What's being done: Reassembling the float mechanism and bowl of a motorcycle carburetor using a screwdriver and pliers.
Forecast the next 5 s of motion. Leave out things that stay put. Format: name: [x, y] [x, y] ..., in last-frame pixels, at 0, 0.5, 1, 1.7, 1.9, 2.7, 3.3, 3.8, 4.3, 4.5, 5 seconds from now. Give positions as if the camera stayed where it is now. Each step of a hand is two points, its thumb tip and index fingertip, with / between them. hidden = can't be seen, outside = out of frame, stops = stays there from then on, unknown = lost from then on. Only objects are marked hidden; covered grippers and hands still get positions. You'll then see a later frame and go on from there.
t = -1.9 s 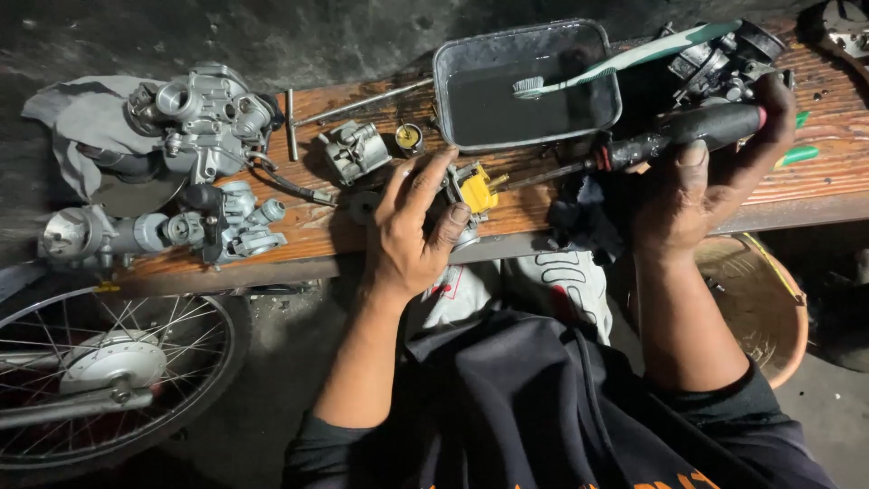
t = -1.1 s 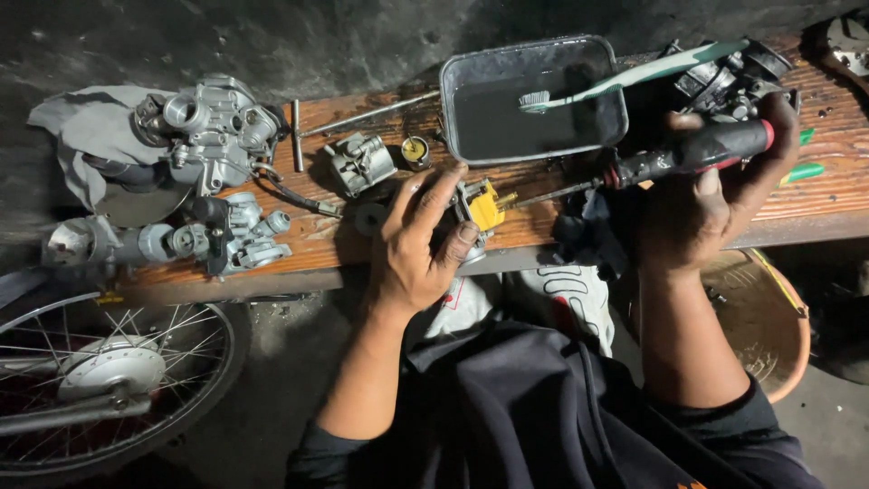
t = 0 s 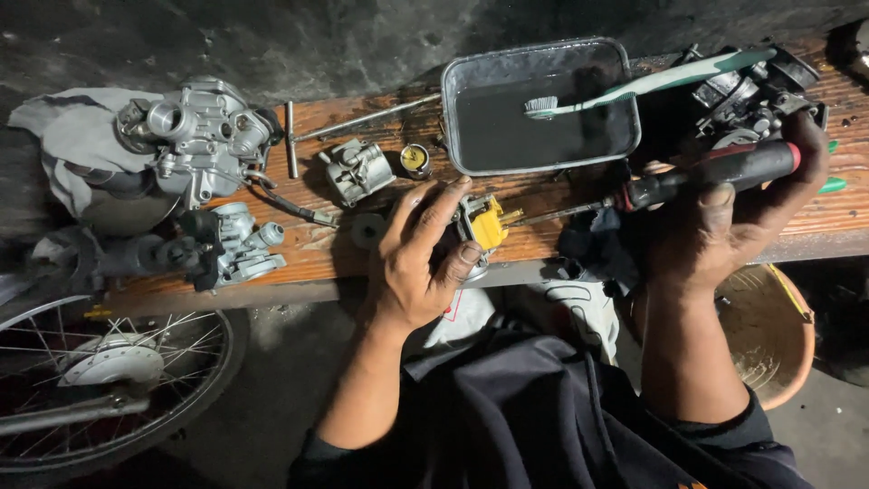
left hand: [470, 249]/[463, 182] [467, 252]/[461, 184] [467, 252]/[458, 183] [467, 252]/[461, 184] [467, 250]/[461, 185] [468, 253]/[461, 183] [501, 278]/[461, 184] stops
right hand: [716, 181]/[801, 126] [716, 190]/[793, 123] [744, 160]/[779, 121] [731, 169]/[780, 122] [717, 190]/[788, 122] [724, 186]/[781, 126] [717, 191]/[783, 129] [716, 192]/[789, 124] [715, 189]/[797, 118] [718, 188]/[802, 117] [721, 188]/[795, 125]

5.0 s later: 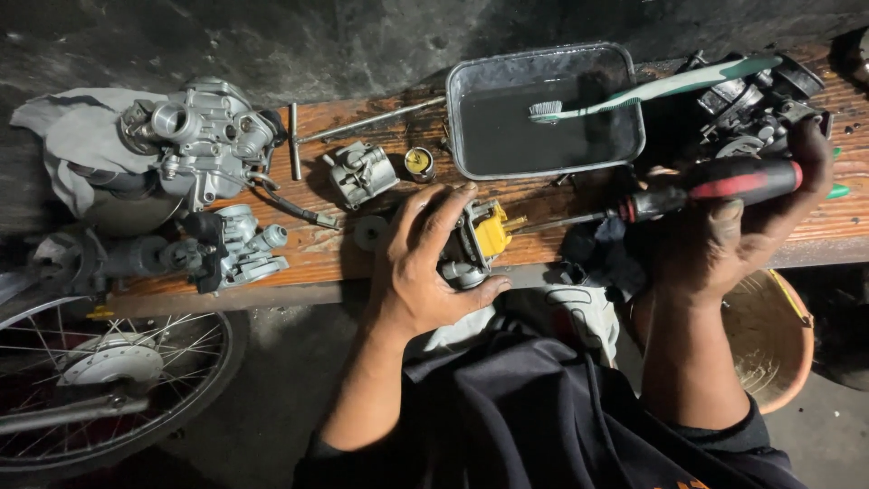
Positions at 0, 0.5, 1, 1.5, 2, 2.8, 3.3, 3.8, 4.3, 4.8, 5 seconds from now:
right hand: [728, 197]/[802, 135] [714, 196]/[795, 135] [726, 198]/[793, 134] [714, 198]/[782, 146] [720, 214]/[797, 137] [718, 204]/[803, 136] [724, 198]/[786, 139] [725, 201]/[796, 126] [724, 208]/[797, 128] [735, 206]/[801, 132] [732, 200]/[792, 133]

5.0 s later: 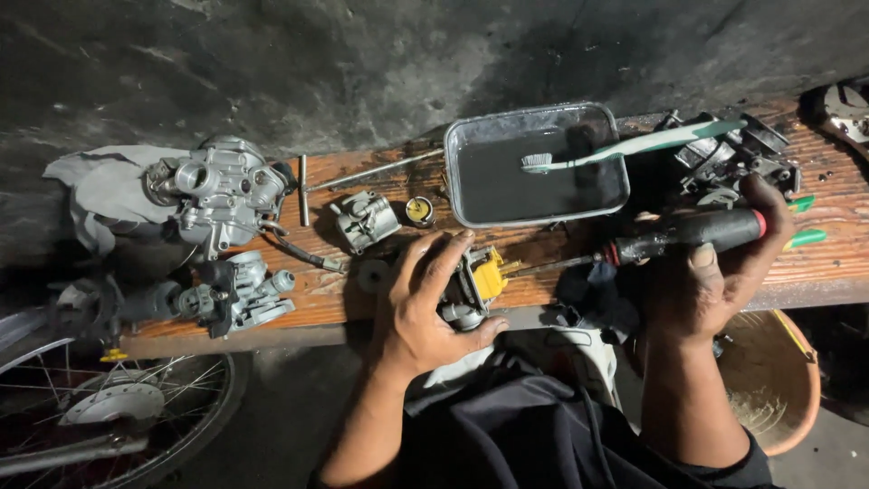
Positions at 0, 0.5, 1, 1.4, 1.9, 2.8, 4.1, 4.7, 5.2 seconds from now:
right hand: [703, 250]/[754, 188] [701, 246]/[746, 191] [690, 238]/[737, 183] [691, 234]/[737, 181] [695, 236]/[742, 180] [708, 245]/[752, 188] [718, 242]/[760, 183] [707, 230]/[744, 192] [701, 235]/[750, 192]

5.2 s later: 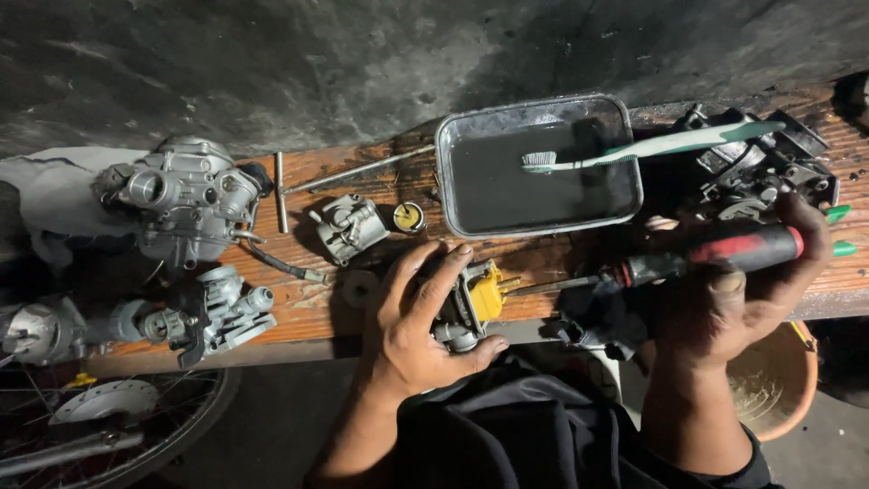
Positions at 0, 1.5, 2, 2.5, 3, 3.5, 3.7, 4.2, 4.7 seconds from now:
right hand: [728, 262]/[785, 210] [716, 271]/[794, 195] [727, 279]/[812, 196] [731, 276]/[793, 198] [730, 256]/[790, 210] [723, 259]/[792, 206] [722, 280]/[815, 197] [719, 274]/[788, 217] [715, 259]/[782, 218]

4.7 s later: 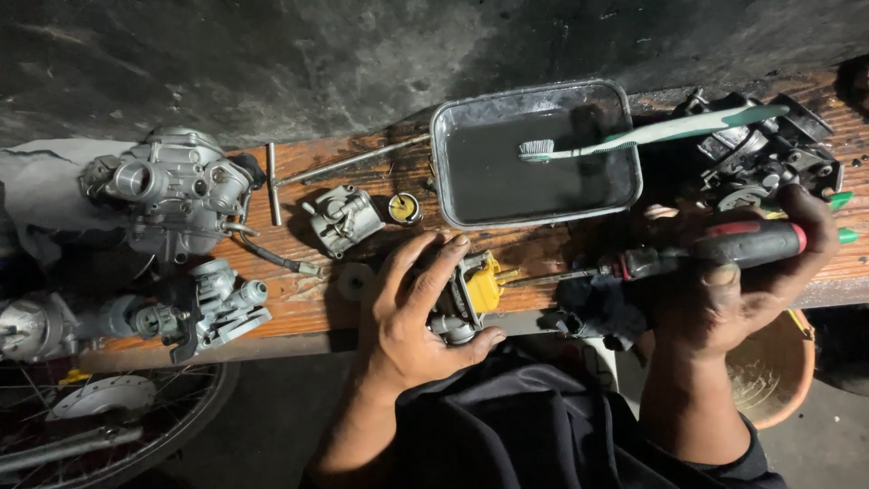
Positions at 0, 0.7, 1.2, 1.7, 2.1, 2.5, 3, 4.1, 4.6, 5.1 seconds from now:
black and red screwdriver: [672, 258] [670, 255] [667, 257] [685, 260] [705, 261] [692, 259] [694, 261] [698, 270] stops
left hand: [501, 329]/[457, 246] [501, 325]/[458, 243] [497, 321]/[458, 245] [495, 323]/[453, 243] [495, 329]/[453, 246] [490, 324]/[456, 247] [492, 326]/[460, 249] [490, 321]/[467, 252] [472, 316]/[461, 247] [473, 312]/[460, 241]
right hand: [716, 247]/[784, 205] [716, 264]/[774, 207] [714, 262]/[763, 220] [732, 272]/[786, 212] [771, 270]/[827, 225] [768, 267]/[809, 206] [764, 275]/[806, 217] [752, 283]/[815, 234] [760, 274]/[818, 212] [765, 277]/[820, 226]

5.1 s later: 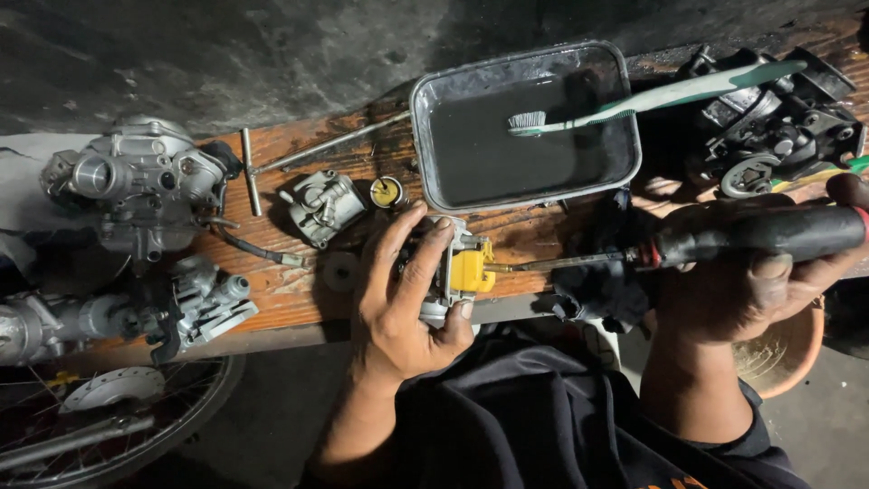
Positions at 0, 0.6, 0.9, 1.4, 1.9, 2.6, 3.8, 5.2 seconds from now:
black and red screwdriver: [706, 243] [709, 251] [708, 252] [707, 252] [707, 254] [706, 258] [695, 243] [542, 229]
right hand: [779, 254]/[842, 196] [786, 261]/[847, 222] [786, 266]/[839, 221] [788, 270]/[839, 221] [787, 269]/[839, 223] [780, 282]/[815, 245] [738, 260]/[825, 230] [527, 303]/[545, 270]

